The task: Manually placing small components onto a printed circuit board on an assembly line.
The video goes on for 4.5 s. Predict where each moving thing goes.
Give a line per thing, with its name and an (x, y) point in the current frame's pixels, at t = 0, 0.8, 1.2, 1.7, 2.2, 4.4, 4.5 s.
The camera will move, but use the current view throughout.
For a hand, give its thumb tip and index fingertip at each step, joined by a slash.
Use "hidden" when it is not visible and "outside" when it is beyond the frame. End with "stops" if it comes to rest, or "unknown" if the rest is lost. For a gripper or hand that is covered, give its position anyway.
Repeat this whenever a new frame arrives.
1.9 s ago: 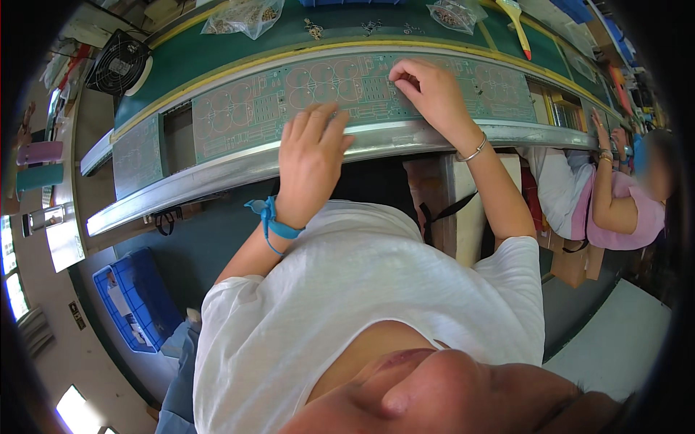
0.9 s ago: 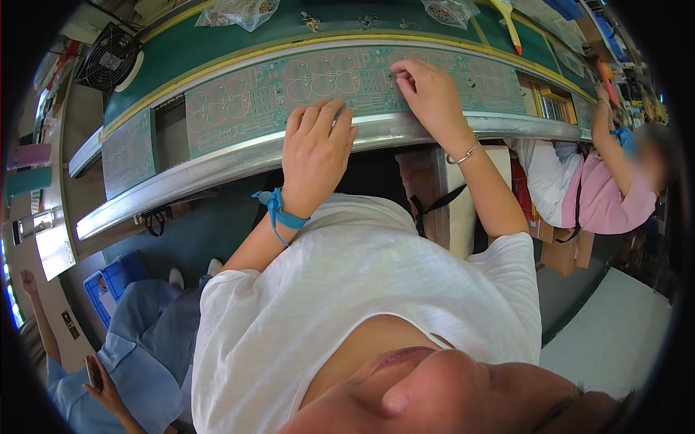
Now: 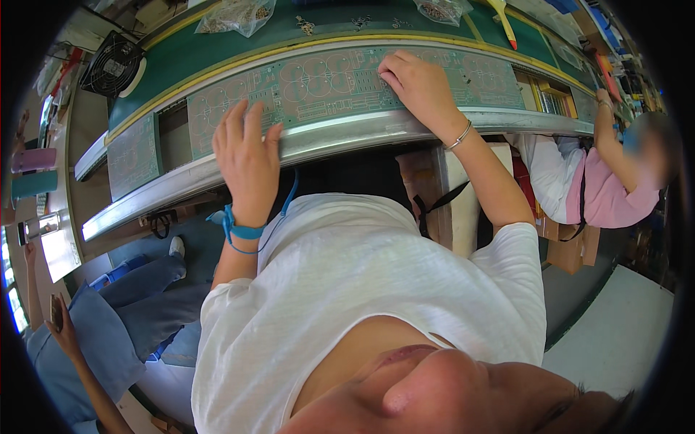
green printed circuit board: (282, 94) (282, 94) (282, 94) (282, 94) (282, 94) (316, 85) (317, 87)
green printed circuit board: (460, 79) (460, 79) (460, 79) (460, 79) (460, 79) (482, 81) (482, 80)
small green component: hidden hidden hidden hidden outside (409, 75) (411, 75)
right hand: (384, 74)/(385, 71) (385, 68)/(388, 66) outside outside outside (415, 77)/(421, 74) (415, 77)/(421, 75)

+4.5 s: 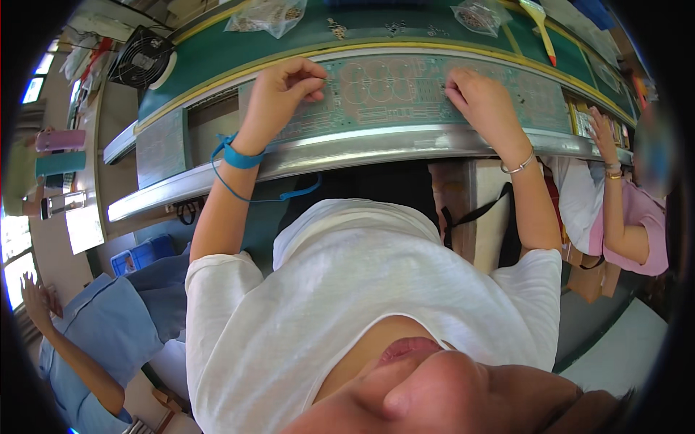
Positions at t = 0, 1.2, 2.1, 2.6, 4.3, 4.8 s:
green printed circuit board: (345, 95) (343, 93) (361, 85) (530, 101) (598, 108) hidden
green printed circuit board: (518, 98) (546, 101) (546, 101) hidden hidden hidden
small green component: (327, 80) (338, 97) hidden hidden hidden hidden
left hand: (317, 81)/(323, 77) (333, 98)/(330, 93) (238, 51)/(240, 47) (248, 51)/(250, 50) (308, 118)/(311, 109) (337, 110)/(338, 103)
right hand: (449, 90)/(455, 87) (407, 17)/(414, 18) (258, 169)/(255, 145) (430, 114)/(439, 105) (297, 108)/(282, 97) (319, 100)/(290, 80)

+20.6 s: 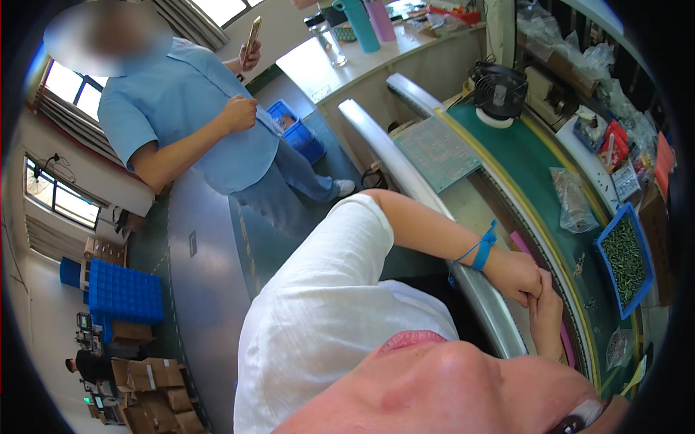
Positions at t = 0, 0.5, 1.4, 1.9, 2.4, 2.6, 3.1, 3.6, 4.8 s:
green printed circuit board: (438, 153) (438, 153) (438, 153) (438, 153) (438, 153) (438, 153) (438, 153) (445, 159) (530, 299)
left hand: (522, 311)/(526, 300) (520, 316)/(525, 303) (523, 318)/(527, 301) (521, 318)/(527, 302) (520, 318)/(526, 301) (521, 316)/(527, 300) (520, 308)/(533, 300) (446, 147)/(445, 129) (510, 223)/(512, 227)
right hand: (532, 293)/(536, 271) (534, 295)/(536, 273) (536, 294)/(538, 272) (535, 294)/(538, 271) (536, 295)/(538, 272) (536, 293)/(538, 271) (533, 291)/(539, 267) (501, 253)/(502, 242) (555, 325)/(552, 333)

